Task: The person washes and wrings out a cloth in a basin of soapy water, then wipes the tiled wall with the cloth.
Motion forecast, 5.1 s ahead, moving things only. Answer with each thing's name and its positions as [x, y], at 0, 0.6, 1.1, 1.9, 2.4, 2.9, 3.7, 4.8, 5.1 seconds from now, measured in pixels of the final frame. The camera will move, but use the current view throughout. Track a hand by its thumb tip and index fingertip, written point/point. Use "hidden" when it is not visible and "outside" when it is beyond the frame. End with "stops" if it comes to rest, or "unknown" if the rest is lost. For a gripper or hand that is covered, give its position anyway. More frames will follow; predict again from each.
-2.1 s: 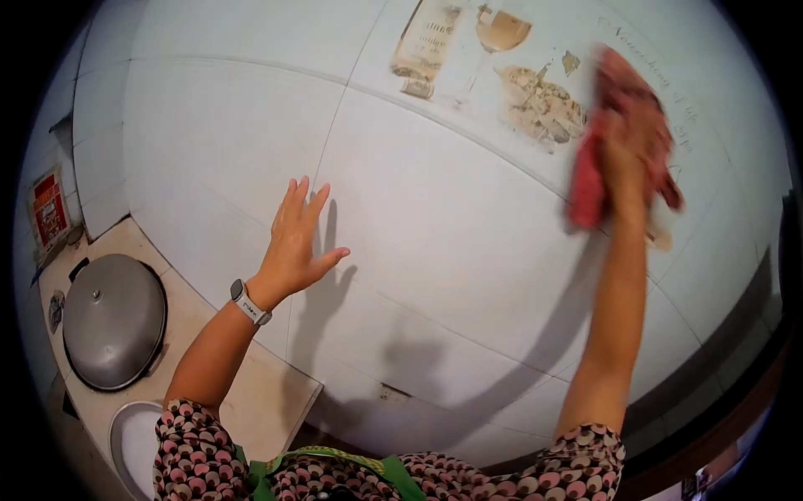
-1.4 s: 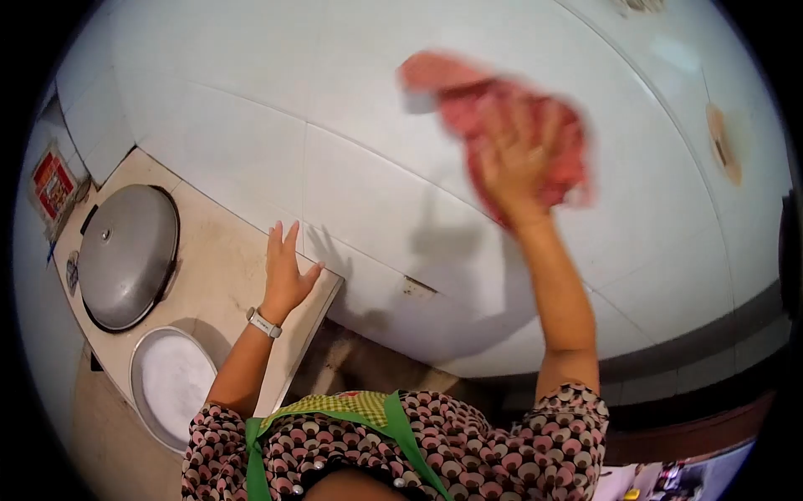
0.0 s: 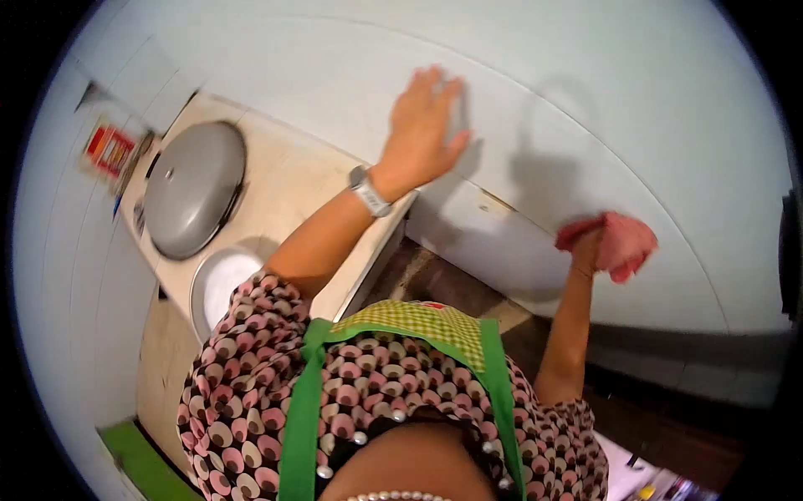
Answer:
red cloth: [612, 243] [701, 193] [666, 142] [560, 143] [531, 199] [626, 84] [485, 171] [440, 164] [448, 188]
left hand: [468, 132]/[459, 81] [415, 142]/[396, 96] [400, 153]/[378, 116] [382, 161]/[357, 129] [382, 165]/[356, 134] [375, 189]/[352, 162] [361, 224]/[338, 201] [351, 265]/[329, 247] [353, 282]/[328, 263]
right hand: [597, 238]/[610, 237] [729, 141]/[730, 128] [667, 51]/[651, 30] [531, 135]/[572, 92] [530, 186]/[532, 172] [611, 80]/[604, 50] [462, 162]/[451, 164] [417, 157]/[408, 152] [417, 172]/[418, 182]

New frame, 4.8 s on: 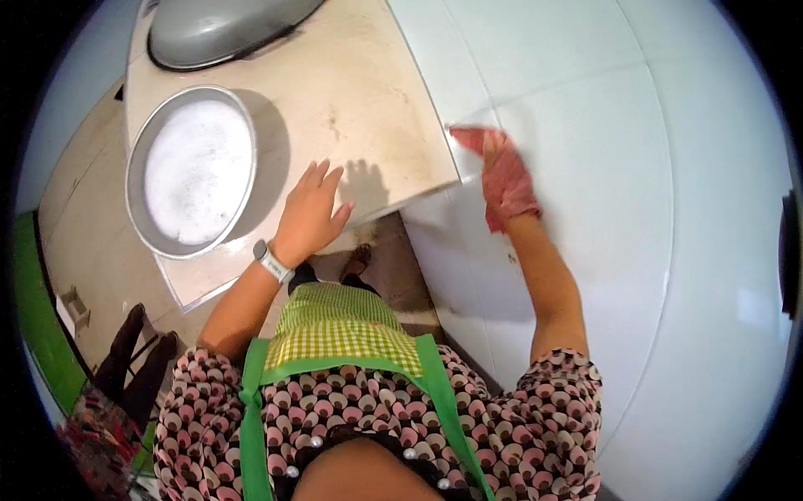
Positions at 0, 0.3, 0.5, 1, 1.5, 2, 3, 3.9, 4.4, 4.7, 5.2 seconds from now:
red cloth: [502, 175] [483, 190] [495, 127] [770, 271] hidden [522, 26] hidden outside [486, 138] [498, 17] [487, 33]
left hand: [347, 202]/[338, 167] [337, 218]/[325, 181] [350, 223]/[345, 186] [400, 192]/[408, 151] [393, 150]/[393, 101] [347, 147]/[332, 108] [392, 152]/[391, 101] [359, 110]/[341, 72] [337, 136]/[318, 101] [332, 133]/[313, 99] [341, 128]/[323, 92]
right hand: [489, 151]/[485, 138] [470, 152]/[463, 159] [490, 95]/[485, 95] unknown

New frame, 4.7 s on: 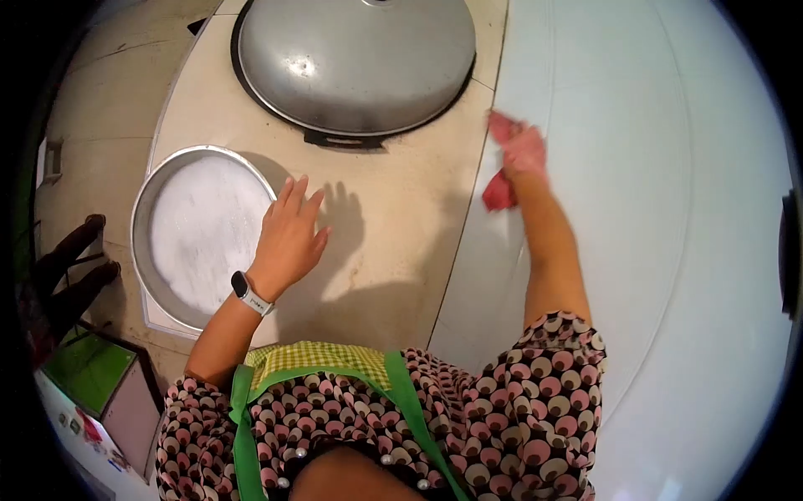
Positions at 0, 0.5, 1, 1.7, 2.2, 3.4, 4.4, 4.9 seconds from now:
red cloth: [516, 158] [499, 167] [470, 271] [389, 212] [271, 205] [270, 142] hidden hidden
left hand: [322, 226]/[319, 189] [330, 228]/[329, 189] [339, 234]/[338, 196] [370, 230]/[371, 171] [270, 191]/[273, 177] [197, 167]/[192, 152] [278, 161]/[282, 145] [350, 122]/[353, 110]
right hand: [512, 125]/[519, 132] [498, 154]/[499, 140] [462, 258]/[460, 248] [434, 205]/[425, 176] [275, 215]/[252, 162] [292, 124]/[273, 102] unknown

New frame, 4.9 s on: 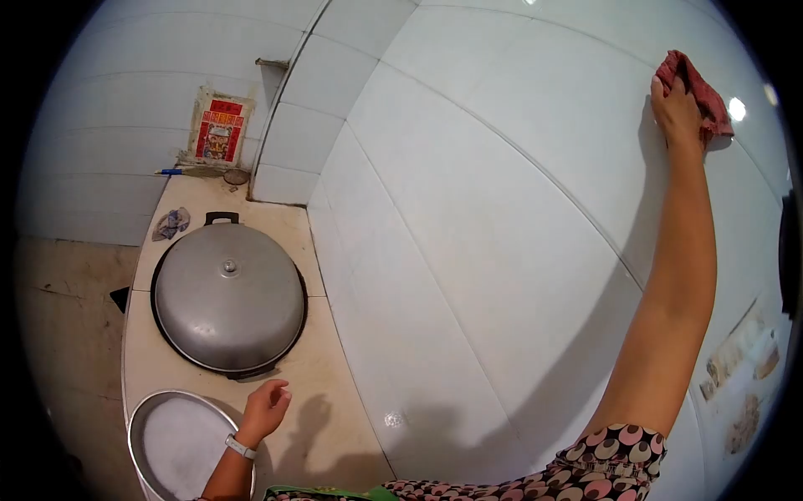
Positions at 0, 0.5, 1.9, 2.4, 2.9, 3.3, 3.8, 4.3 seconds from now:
red cloth: [694, 95] [486, 79] [445, 190] [358, 270] [351, 345] [355, 364] [353, 384] [253, 363]
left hand: [288, 393]/[284, 382] [268, 370]/[266, 364] [246, 433]/[243, 423] [234, 421]/[230, 412] [246, 394]/[240, 381] [232, 420]/[223, 407] [206, 443]/[196, 433] [215, 457]/[204, 451]
right hand: [655, 73]/[673, 72] [464, 83]/[469, 73] [416, 204]/[431, 175] [360, 286]/[361, 279] [364, 344]/[343, 335] [353, 377]/[349, 370] [355, 366]/[346, 371] [259, 351]/[243, 350]

